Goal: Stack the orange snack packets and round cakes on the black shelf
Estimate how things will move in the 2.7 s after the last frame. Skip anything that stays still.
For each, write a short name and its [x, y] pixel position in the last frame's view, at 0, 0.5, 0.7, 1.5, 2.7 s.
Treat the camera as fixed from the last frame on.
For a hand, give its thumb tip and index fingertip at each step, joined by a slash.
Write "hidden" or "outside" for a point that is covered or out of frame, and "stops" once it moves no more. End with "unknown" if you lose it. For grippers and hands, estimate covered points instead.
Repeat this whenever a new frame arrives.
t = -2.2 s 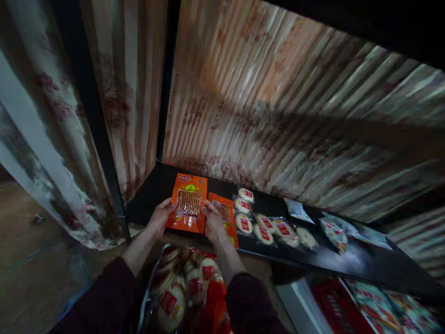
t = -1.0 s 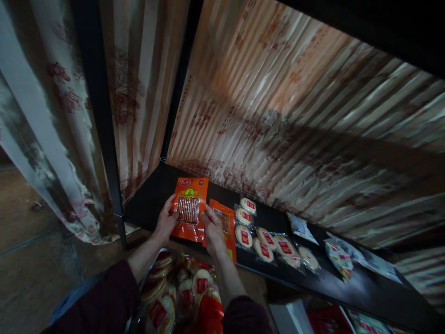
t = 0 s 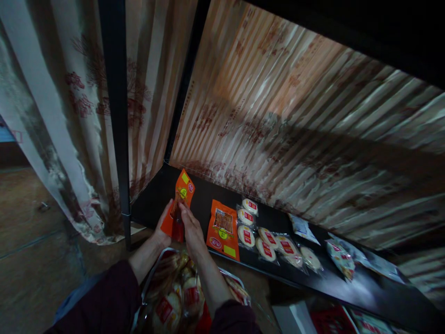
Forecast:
orange snack packet: [179, 206] [175, 209] [177, 209] [186, 209] [182, 192]
left hand: [171, 202]/[182, 201] [167, 205]/[176, 204] [169, 207]/[177, 207] [182, 213]/[182, 201] [173, 188]/[172, 180]
right hand: [182, 209]/[179, 203] [186, 220]/[185, 212] [191, 218]/[190, 210] [189, 208]/[184, 202] [189, 190]/[189, 187]

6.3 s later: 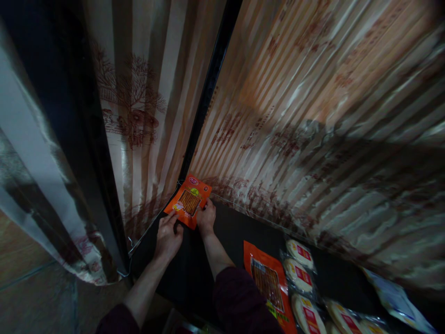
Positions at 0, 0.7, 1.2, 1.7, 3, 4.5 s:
left hand: [177, 225]/[180, 215] [178, 225]/[181, 218] [196, 252]/[204, 246] outside outside outside

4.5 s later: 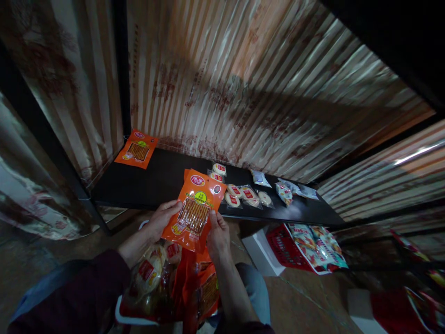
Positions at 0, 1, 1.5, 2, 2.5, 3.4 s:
orange snack packet: [195, 212] [180, 191] [172, 195] [163, 192] [163, 196] [169, 185]
left hand: [185, 204]/[187, 205] [174, 194]/[171, 188] [168, 200]/[166, 192] [159, 194]/[169, 194] [160, 196]/[170, 197] [166, 178]/[171, 181]
right hand: [211, 211]/[207, 214] [192, 203]/[192, 200] [181, 207]/[181, 201] [160, 213]/[165, 199] [161, 216]/[161, 203] [179, 191]/[182, 185]

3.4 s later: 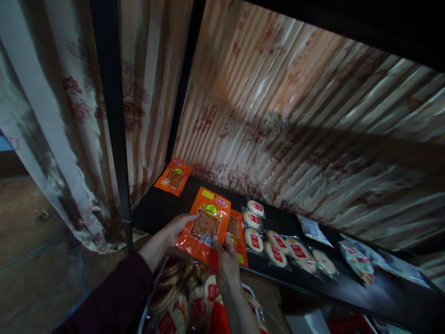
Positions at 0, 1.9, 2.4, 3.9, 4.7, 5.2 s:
orange snack packet: [206, 226] [174, 175] [173, 174] [172, 176] [173, 180] [173, 180]
left hand: [201, 216]/[205, 219] [163, 189]/[161, 180] [165, 188]/[163, 179] [170, 199]/[172, 193] [217, 260]/[229, 256] outside
right hand: [215, 235]/[216, 226] [182, 182]/[183, 179] [181, 182]/[187, 177] [178, 186]/[176, 180] [255, 255]/[251, 244] outside

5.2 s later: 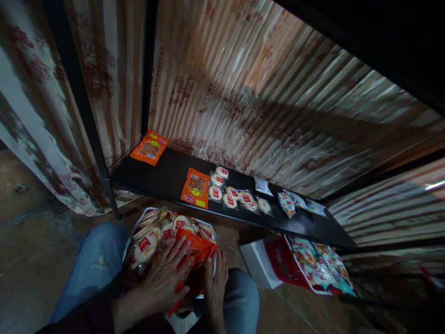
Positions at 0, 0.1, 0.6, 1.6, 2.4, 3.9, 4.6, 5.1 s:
orange snack packet: [193, 263] [193, 263] [193, 263] [191, 256] [197, 228] [193, 208] [189, 195] [195, 196]
left hand: [181, 286]/[196, 257] [177, 281]/[194, 257] [177, 272]/[192, 253] [184, 242]/[189, 243] [183, 225]/[182, 229] [187, 190]/[186, 198] [182, 180]/[181, 188] [187, 179]/[185, 188]
right hand: [209, 262]/[216, 250] [204, 263]/[211, 250] [199, 260]/[207, 249] [210, 254]/[214, 244] [219, 244]/[218, 236] [202, 213]/[201, 209] [193, 198]/[196, 194] [198, 199]/[201, 195]

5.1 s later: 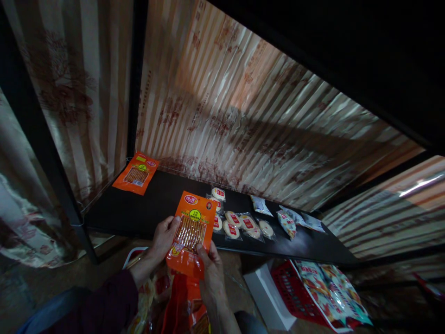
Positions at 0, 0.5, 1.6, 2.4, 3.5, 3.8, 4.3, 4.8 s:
orange snack packet: [191, 234] [193, 227] [170, 213] [161, 216] [165, 200] [163, 196] [155, 189] [145, 179]
left hand: [182, 217]/[180, 228] [179, 225]/[182, 219] [164, 218]/[168, 217] [154, 210]/[168, 210] [158, 213]/[159, 198] [151, 205]/[153, 197] [140, 198]/[140, 189] [130, 192]/[129, 184]
right hand: [198, 246]/[200, 237] [197, 235]/[201, 228] [160, 237]/[165, 220] [174, 231]/[173, 220] [165, 212]/[162, 209] [165, 204]/[163, 203] [158, 197]/[161, 198] [149, 186]/[152, 186]

